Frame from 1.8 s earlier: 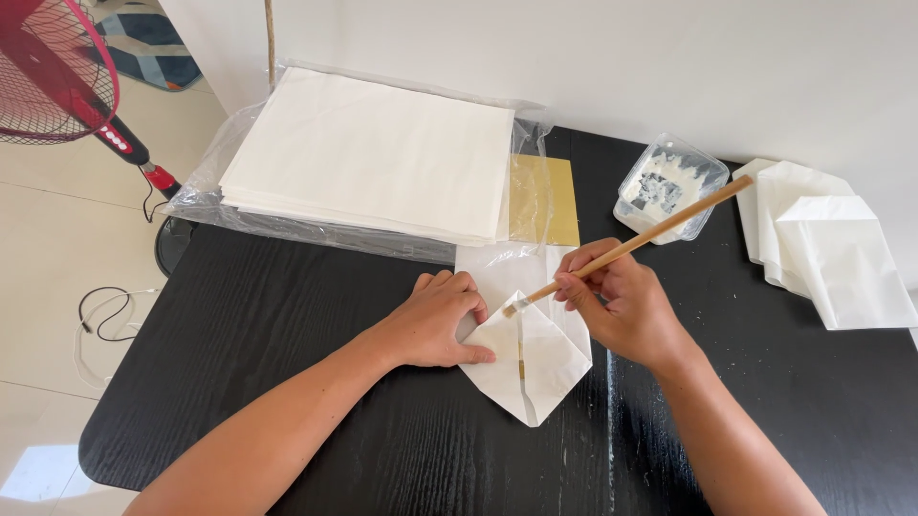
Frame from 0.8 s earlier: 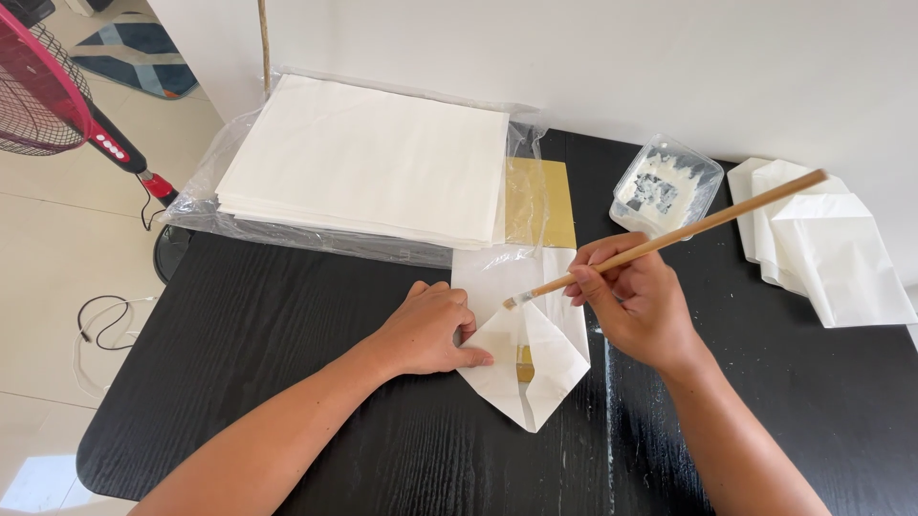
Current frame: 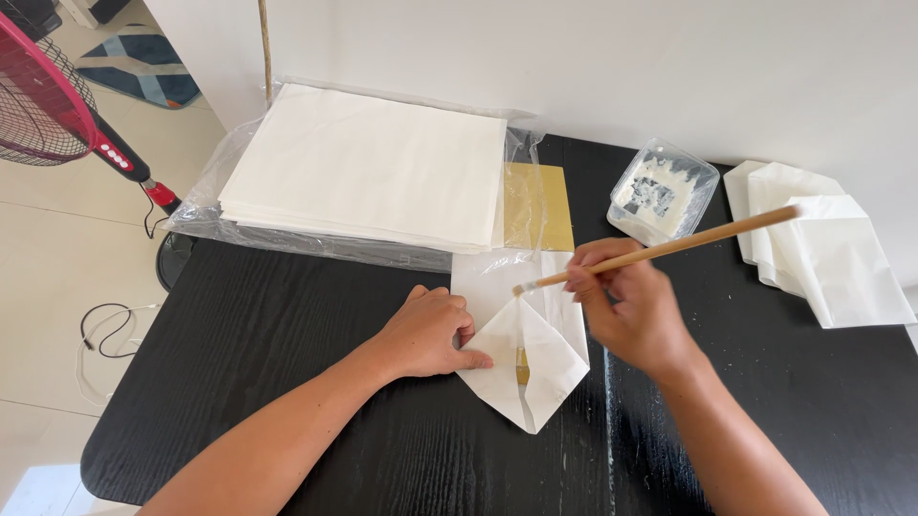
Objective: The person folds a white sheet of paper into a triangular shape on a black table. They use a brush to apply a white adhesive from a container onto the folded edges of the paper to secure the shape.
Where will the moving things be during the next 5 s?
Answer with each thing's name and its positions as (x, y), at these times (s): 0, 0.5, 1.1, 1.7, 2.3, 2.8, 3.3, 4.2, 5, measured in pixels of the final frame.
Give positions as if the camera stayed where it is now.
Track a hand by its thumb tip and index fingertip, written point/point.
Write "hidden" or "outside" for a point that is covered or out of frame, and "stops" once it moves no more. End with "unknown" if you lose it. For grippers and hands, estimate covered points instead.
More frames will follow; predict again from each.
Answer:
long wooden glue brush: (656, 251) (651, 237) (627, 236) (641, 233) (658, 233) (649, 234) (664, 213) (669, 218) (653, 224)
left hand: (487, 367)/(459, 354) (487, 368)/(459, 355) (490, 368)/(468, 345) (489, 364)/(475, 332) stops
right hand: (571, 272)/(586, 267) (579, 270)/(591, 262) (570, 270)/(579, 263) (582, 266)/(590, 253) (587, 260)/(596, 254) (579, 261)/(588, 254) (601, 249)/(613, 240) (606, 256)/(615, 246) (596, 271)/(601, 261)

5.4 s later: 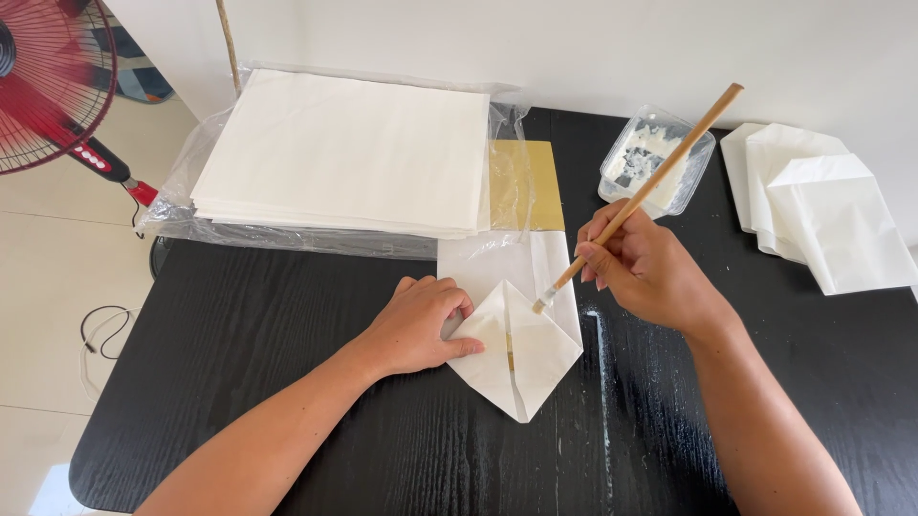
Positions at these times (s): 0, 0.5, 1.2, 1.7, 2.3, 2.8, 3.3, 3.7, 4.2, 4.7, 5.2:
long wooden glue brush: (638, 198) (639, 203) (631, 225) (701, 232) (620, 268) (642, 249) (699, 258) (597, 265) (666, 247) (695, 247) (615, 241)
left hand: (477, 352)/(466, 322) (477, 351)/(463, 325) (477, 353)/(461, 326) (477, 352)/(460, 327) (476, 352)/(463, 329) (476, 352)/(459, 332) (477, 351)/(455, 338) stops
right hand: (587, 251)/(590, 239) (580, 256)/(581, 246) (568, 282)/(565, 271) (578, 263)/(584, 256) (540, 289)/(536, 284) (569, 294)/(561, 283) (572, 274)/(569, 266) (539, 299)/(527, 291) (569, 290)/(561, 282) (579, 281)/(572, 276) (559, 289)/(537, 276)

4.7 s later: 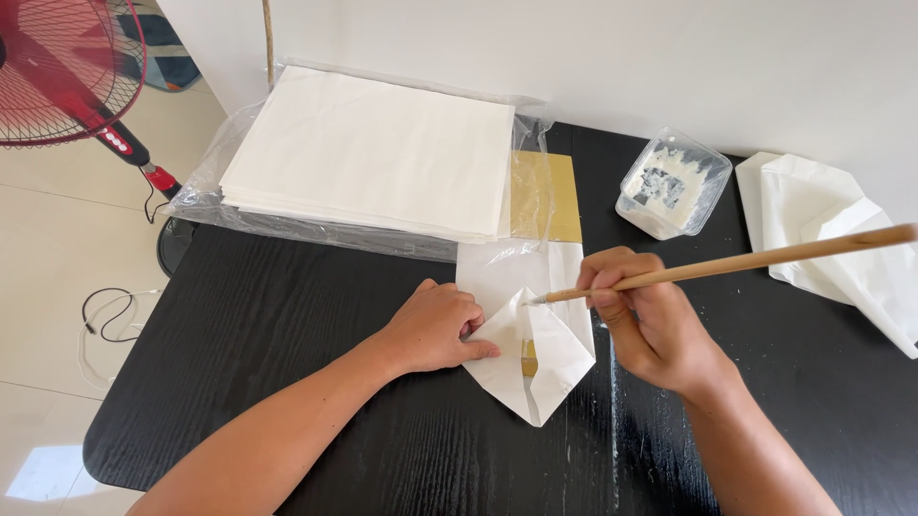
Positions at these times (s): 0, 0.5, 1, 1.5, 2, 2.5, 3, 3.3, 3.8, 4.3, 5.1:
long wooden glue brush: (721, 265) (642, 255) (670, 257) (645, 238) (641, 240) (663, 250) (611, 288) (638, 280) (629, 255) (713, 237) (644, 228)
right hand: (603, 291)/(597, 286) (584, 298)/(564, 284) (575, 291)/(583, 250) (583, 282)/(596, 255) (582, 287)/(594, 262) (598, 303)/(590, 285) (547, 316)/(545, 303) (561, 310)/(554, 285) (564, 297)/(573, 279) (613, 280)/(619, 263) (597, 272)/(603, 254)

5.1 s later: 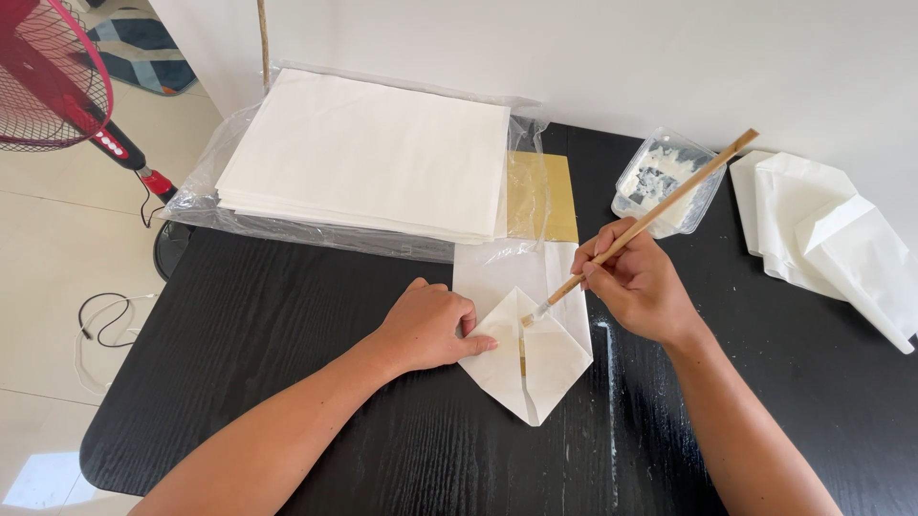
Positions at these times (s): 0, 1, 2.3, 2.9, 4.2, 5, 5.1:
long wooden glue brush: (640, 226) (667, 230) (676, 234) (691, 239) (776, 204) (702, 231) (703, 231)
left hand: (487, 347)/(462, 342) (488, 347)/(463, 342) (489, 347)/(462, 343) (489, 349)/(463, 343) (488, 346)/(463, 339) (483, 335)/(456, 327) (481, 332)/(455, 323)
right hand: (594, 271)/(599, 253) (594, 272)/(608, 259) (598, 267)/(613, 252) (595, 260)/(610, 243) (683, 190)/(693, 194) (669, 217)/(683, 196) (676, 235)/(695, 193)

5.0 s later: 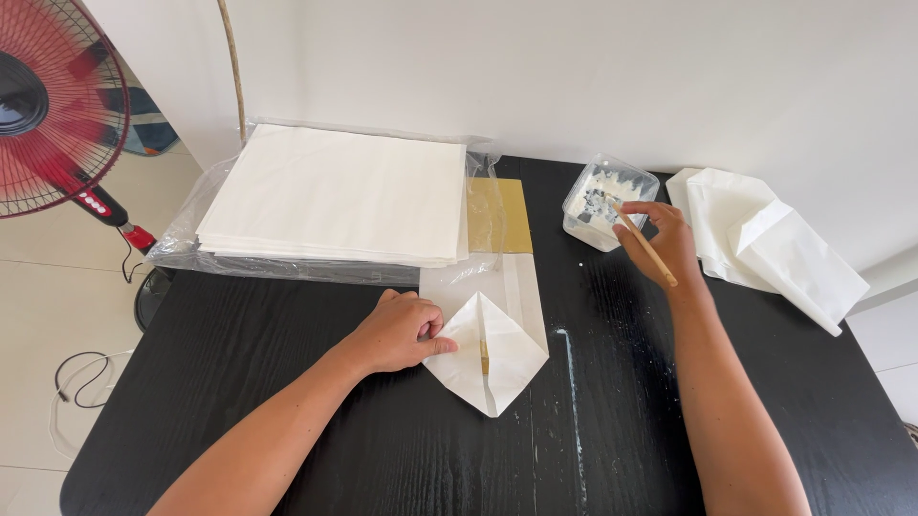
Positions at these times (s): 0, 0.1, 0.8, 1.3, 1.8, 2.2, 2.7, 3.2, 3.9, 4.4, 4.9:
long wooden glue brush: (641, 239) (639, 238) (629, 253) stops
left hand: (454, 350)/(429, 344) (451, 347)/(427, 341) (447, 342)/(429, 330) (446, 330)/(440, 320) (454, 341)/(452, 322) (455, 351)/(453, 330) (439, 327)/(451, 296) (432, 325)/(445, 281) (437, 325)/(446, 282) (434, 327)/(444, 276) (439, 337)/(463, 337)
right hand: (613, 230)/(622, 210) (617, 244)/(630, 206) (518, 328)/(509, 288) (501, 338)/(497, 307) (503, 339)/(496, 318) (511, 339)/(502, 322) (512, 332)/(502, 315) (515, 334)/(499, 313) (510, 334)/(500, 318) (509, 328)/(500, 315) (520, 329)/(501, 324)

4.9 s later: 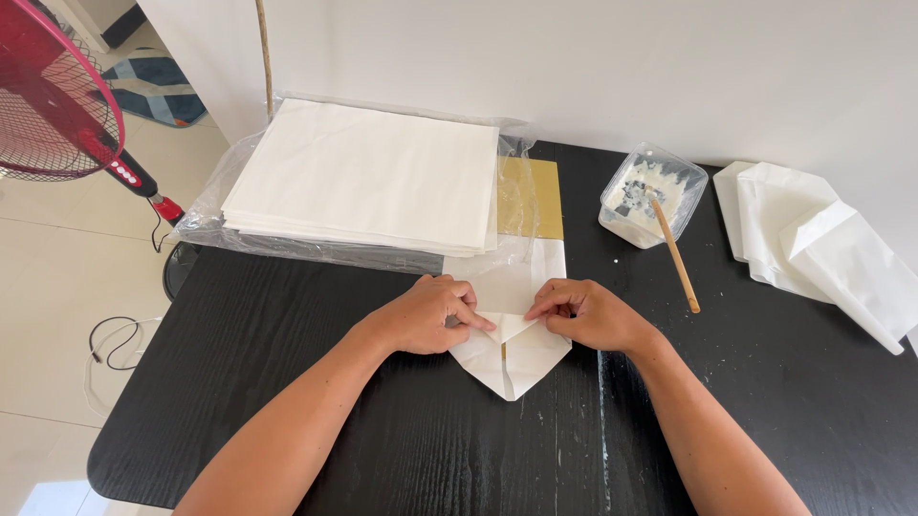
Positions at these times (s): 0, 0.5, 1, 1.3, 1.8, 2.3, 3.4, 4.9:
long wooden glue brush: (673, 251) (673, 251) (673, 251) (673, 251) (673, 251) (673, 251) (673, 251) (801, 170)
left hand: (464, 328)/(489, 329) (493, 337)/(492, 338) (496, 331)/(496, 315) (495, 331)/(496, 324) (492, 331)/(501, 332) (478, 347)/(497, 348) (497, 349)/(480, 333) (480, 395)/(485, 380)
right hand: (549, 325)/(529, 318) (515, 333)/(528, 319) (501, 341)/(523, 316) (511, 335)/(529, 314) (524, 330)/(533, 310) (532, 330)/(533, 303) (501, 343)/(518, 289) (810, 162)/(805, 169)

